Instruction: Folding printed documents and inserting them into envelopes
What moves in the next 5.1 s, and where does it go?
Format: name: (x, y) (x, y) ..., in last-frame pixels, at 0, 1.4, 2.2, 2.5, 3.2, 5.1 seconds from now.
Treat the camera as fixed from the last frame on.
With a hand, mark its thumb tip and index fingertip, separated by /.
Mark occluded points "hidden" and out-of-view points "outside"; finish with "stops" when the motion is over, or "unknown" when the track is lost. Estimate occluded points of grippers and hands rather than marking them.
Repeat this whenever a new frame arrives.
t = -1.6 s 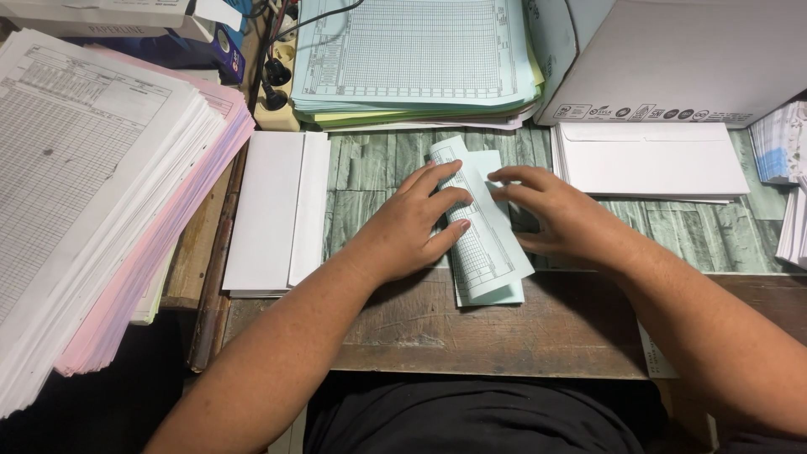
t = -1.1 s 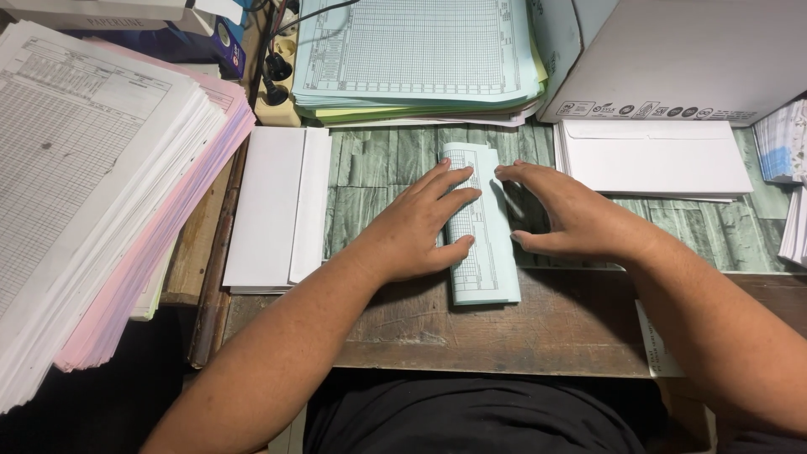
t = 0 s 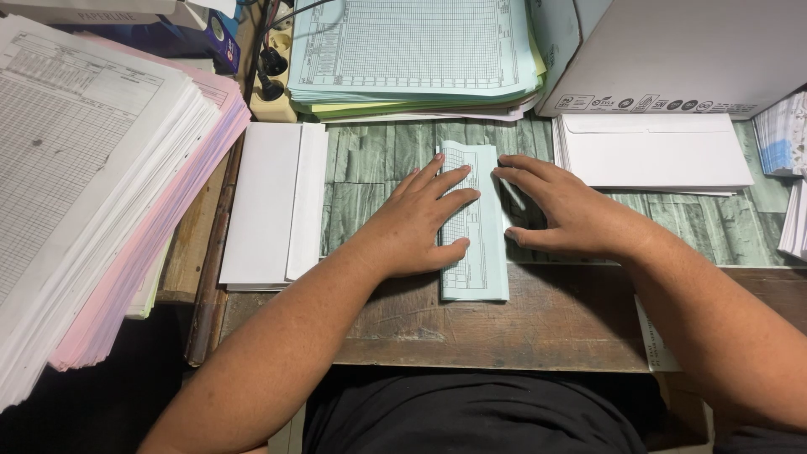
left hand: (465, 245)/(475, 194) (479, 280)/(473, 195) (477, 301)/(446, 206) (478, 411)/(448, 298) (486, 263)/(471, 197) (499, 262)/(481, 192)
right hand: (505, 234)/(495, 173) (482, 267)/(480, 171) (481, 268)/(483, 177) (488, 268)/(481, 171) (490, 236)/(486, 180) outside

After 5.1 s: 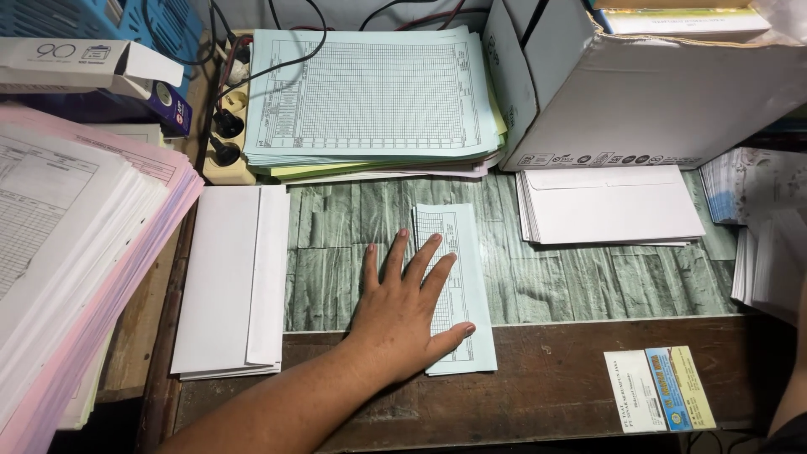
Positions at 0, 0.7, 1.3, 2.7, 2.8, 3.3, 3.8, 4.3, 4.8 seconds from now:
light blue printed form: (454, 286) (464, 338) (460, 334) (453, 326) (451, 326) (452, 340) (458, 436) stops
white envelope: (612, 203) (612, 203) (612, 203) (606, 206) (605, 204) (566, 233) (480, 283) (475, 267) (450, 265)
left hand: (472, 328)/(451, 254) (479, 343)/(454, 262) (465, 334)/(455, 262) (440, 327)/(456, 286) (440, 327)/(456, 284) (474, 341)/(465, 285) (462, 297)/(445, 307) (430, 285)/(441, 256) (440, 277)/(438, 253)
right hand: (774, 121)/(749, 104) (496, 255)/(479, 247) (469, 256)/(461, 214) (590, 233)/(590, 231) (597, 235)/(592, 231) (579, 272)/(560, 249) (486, 280)/(485, 211) (499, 251)/(488, 228) (481, 289)/(473, 220)

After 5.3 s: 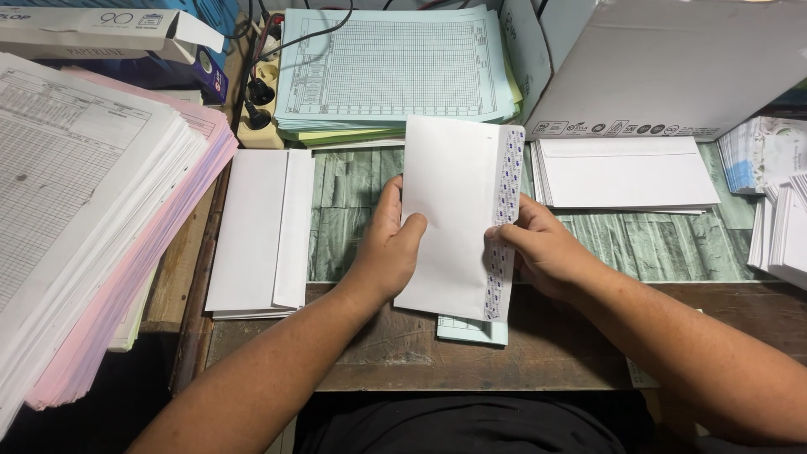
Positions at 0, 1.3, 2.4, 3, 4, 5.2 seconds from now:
light blue printed form: (473, 328) (487, 262) (482, 297) (557, 200) (514, 199) (494, 210)
white envelope: (454, 217) (442, 210) (427, 197) stops
left hand: (426, 223)/(433, 186) (419, 232)/(398, 147) (409, 226)/(378, 144) (432, 225)/(372, 136) (442, 232)/(382, 142) (453, 236)/(384, 143)
right hand: (493, 236)/(481, 207) (490, 260)/(463, 236) (495, 287)/(492, 260) (631, 183)/(509, 152) (526, 193)/(547, 143) (479, 238)/(484, 166)

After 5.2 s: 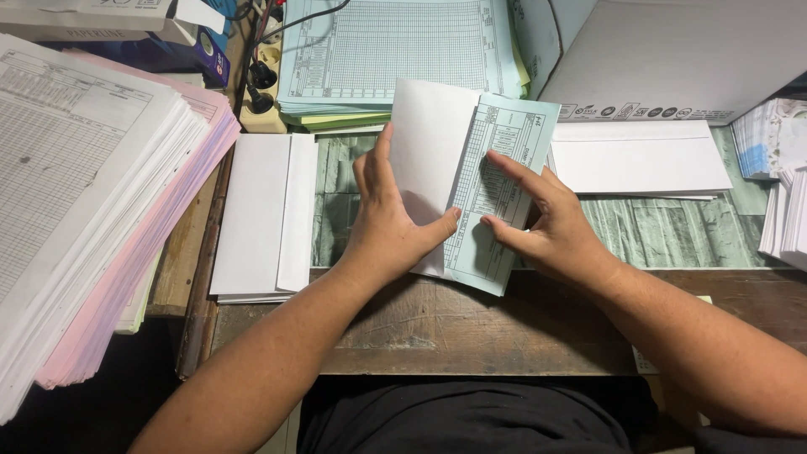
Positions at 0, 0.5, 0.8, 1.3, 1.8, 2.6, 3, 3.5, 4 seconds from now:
white envelope: (435, 178) (431, 179) (439, 180) (443, 189) (459, 197) (440, 195) (439, 204) (273, 211) (267, 216)
left hand: (458, 220)/(388, 124) (455, 219)/(382, 127) (465, 227)/(388, 127) (421, 194)/(419, 156) (458, 211)/(431, 159) (434, 202)/(408, 143) (455, 259)/(438, 155) (318, 230)/(263, 173) (311, 225)/(254, 183)
right hand: (485, 223)/(491, 149) (492, 207)/(492, 148) (491, 209)/(489, 153) (516, 191)/(550, 112) (495, 207)/(497, 164) (526, 178)/(470, 212) (493, 245)/(443, 212) (482, 235)/(448, 187) (475, 139)/(463, 109)

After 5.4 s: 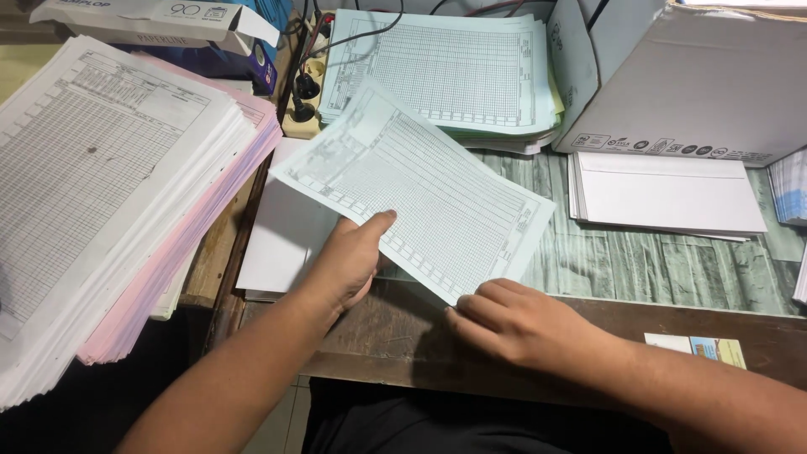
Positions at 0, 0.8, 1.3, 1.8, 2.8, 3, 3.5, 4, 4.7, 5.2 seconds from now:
light blue printed form: (414, 192) (544, 229) (504, 254) (487, 257) (450, 249) stops
left hand: (390, 210)/(384, 229) (466, 263)/(524, 224) (541, 376)/(540, 258) (484, 314)/(483, 240) (466, 303)/(464, 224) (466, 304)/(465, 224) (467, 304)/(466, 223) (469, 305)/(466, 222) (491, 314)/(482, 216) (491, 315)/(482, 216)
right hand: (468, 322)/(454, 314) (682, 182)/(586, 186) (604, 242)/(595, 171) (605, 231)/(617, 170) (498, 276)/(498, 234) (496, 278)/(496, 235) (494, 275)/(492, 233) (493, 276)/(491, 234) (492, 283)/(490, 230) (490, 282)/(501, 207)

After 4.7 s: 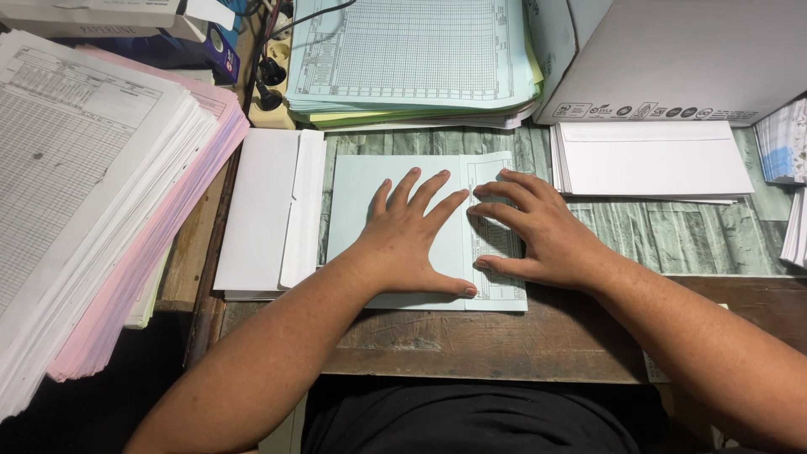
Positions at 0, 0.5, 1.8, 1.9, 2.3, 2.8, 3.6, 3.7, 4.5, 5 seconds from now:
light blue printed form: (431, 232) (430, 232) (427, 232) (428, 232) (430, 231) (465, 180) (467, 222) (460, 221) (442, 217) (435, 218)
left hand: (476, 296)/(463, 196) (476, 297)/(462, 196) (474, 299)/(465, 191) (474, 299)/(464, 190) (476, 297)/(457, 184) (483, 250)/(419, 119) (436, 257)/(456, 214) (441, 259)/(461, 216) (441, 239)/(444, 180) (457, 253)/(446, 193)
right hand: (477, 264)/(472, 211) (475, 264)/(483, 185) (555, 413)/(520, 328) (569, 389)/(530, 343) (487, 233)/(495, 152) (538, 196)/(543, 151) (552, 219)/(526, 210) (540, 220)/(517, 204) (483, 243)/(479, 204) (478, 252)/(482, 184)

